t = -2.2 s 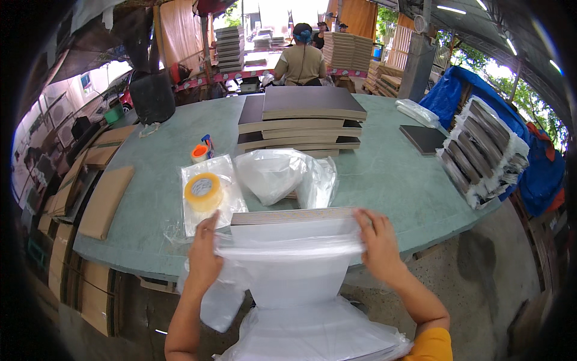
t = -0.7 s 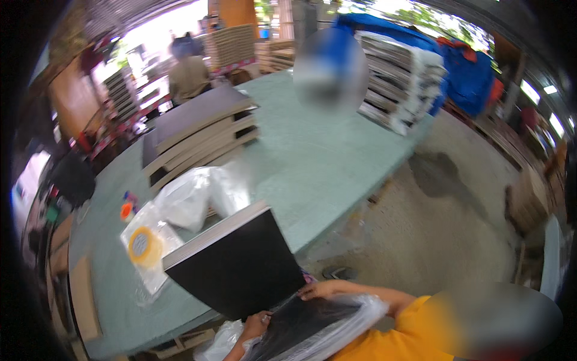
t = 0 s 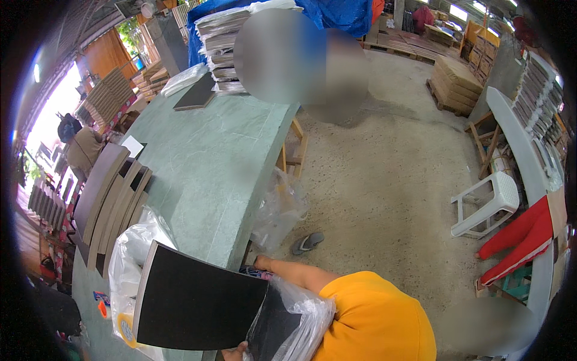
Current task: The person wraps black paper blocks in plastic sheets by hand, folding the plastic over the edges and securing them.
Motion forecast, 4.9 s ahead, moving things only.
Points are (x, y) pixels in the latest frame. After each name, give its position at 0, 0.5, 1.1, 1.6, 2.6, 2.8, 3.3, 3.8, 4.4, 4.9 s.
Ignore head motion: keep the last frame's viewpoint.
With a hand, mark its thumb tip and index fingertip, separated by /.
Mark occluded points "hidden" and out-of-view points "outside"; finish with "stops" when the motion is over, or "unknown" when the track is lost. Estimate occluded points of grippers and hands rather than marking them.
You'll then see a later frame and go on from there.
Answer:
bunch of clear plastic bags: hidden hidden (214, 360) (211, 342) (208, 324) (192, 346) (231, 339) outside (220, 353) outside
black and white paper board: (275, 329) (275, 319) (276, 332) outside stops
left hand: (241, 341)/(241, 338) (246, 320)/(245, 316) outside/(210, 358) (181, 322)/(171, 304) (202, 338)/(194, 333) outside (231, 337)/(224, 326) outside/(220, 360) (246, 358)/(242, 353) outside/(134, 354)
right hand: (254, 269)/(253, 267) (419, 164)/(420, 174) (275, 340)/(275, 351) (210, 330)/(211, 327) (216, 259)/(215, 261) (227, 272)/(225, 272) (199, 315)/(191, 302) (250, 313)/(251, 306) (240, 265)/(226, 259) (192, 264)/(161, 269)

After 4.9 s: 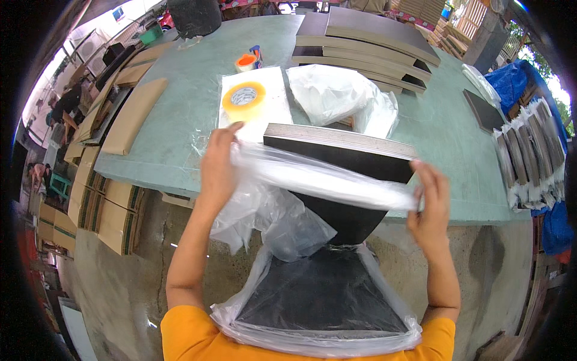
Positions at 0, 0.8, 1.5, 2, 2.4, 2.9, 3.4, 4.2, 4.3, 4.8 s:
bunch of clear plastic bags: (266, 221) (241, 247) (239, 264) (237, 245) (236, 228) (363, 213) (344, 217) (369, 221) (368, 231) (342, 225)
black and white paper board: (338, 191) (321, 278) (319, 304) (332, 275) (319, 301) (320, 296) stops
left hand: (237, 153)/(243, 125) (258, 249)/(264, 241) (266, 257)/(268, 247) (275, 238)/(266, 227) (296, 300)/(320, 296) (376, 214)/(380, 173) (335, 209)/(331, 181) (371, 235)/(379, 191) (371, 229)/(380, 194) (322, 186)/(325, 179)
right hand: (416, 201)/(410, 169) (396, 266)/(389, 263) (401, 259)/(393, 263) (369, 239)/(370, 239) (343, 310)/(321, 290) (356, 215)/(354, 200) (373, 240)/(373, 229) (388, 224)/(385, 225) (388, 231)/(389, 225) (389, 239)/(384, 240)

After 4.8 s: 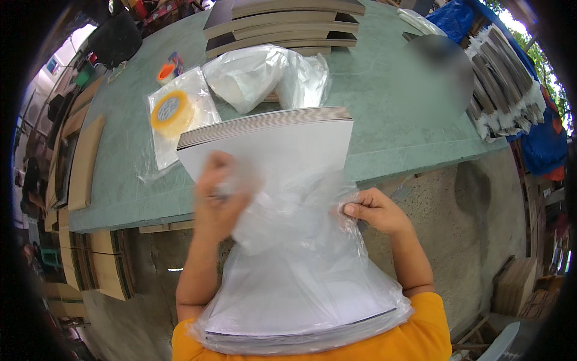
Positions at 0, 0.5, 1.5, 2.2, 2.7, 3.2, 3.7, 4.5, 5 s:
bunch of clear plastic bags: (284, 217) (262, 212) (242, 245) (197, 223) (177, 247) (210, 238) (196, 250) (280, 226) (284, 232)
black and white paper board: (272, 171) (272, 171) (272, 171) (266, 182) (269, 213) (298, 247) (297, 289) stops
left hand: (245, 183)/(246, 175) (233, 191)/(218, 177) (211, 230)/(213, 202) (153, 188)/(139, 165) (181, 219)/(176, 197) (241, 240)/(236, 234) (278, 257)/(275, 253) (267, 205)/(280, 183) (299, 216)/(288, 214)
right hand: (345, 213)/(341, 215) (372, 180)/(357, 193) (322, 279)/(315, 266) (346, 186)/(328, 158) (384, 205)/(374, 179) (335, 218)/(335, 215) (310, 258)/(306, 240) (306, 206)/(305, 198) (303, 177)/(304, 188)

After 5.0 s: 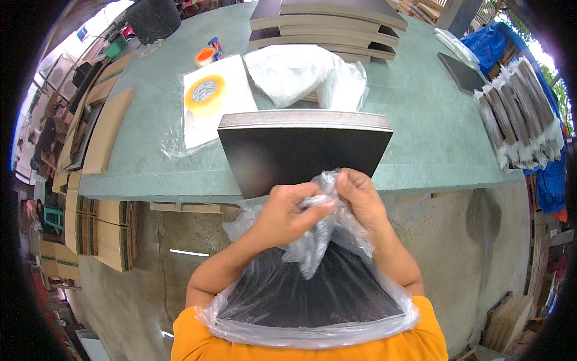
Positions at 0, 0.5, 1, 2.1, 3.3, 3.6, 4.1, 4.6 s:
bunch of clear plastic bags: (311, 226) (240, 211) (264, 262) (217, 225) (226, 236) (299, 193) (309, 199) (308, 187)
black and white paper board: (302, 164) (302, 164) (302, 164) (286, 200) (309, 282) stops
left hand: (329, 212)/(317, 209) (343, 244)/(335, 231) (302, 243)/(303, 242) (210, 178)/(223, 147) (300, 228)/(301, 222) (286, 165)/(277, 132) (300, 173)/(296, 177) (283, 167)/(274, 169)
right hand: (338, 176)/(337, 187) (395, 223)/(398, 159) (388, 246)/(358, 245) (412, 182)/(404, 157) (314, 251)/(316, 238) (324, 205)/(321, 193) (338, 217)/(330, 184) (342, 207)/(345, 214)

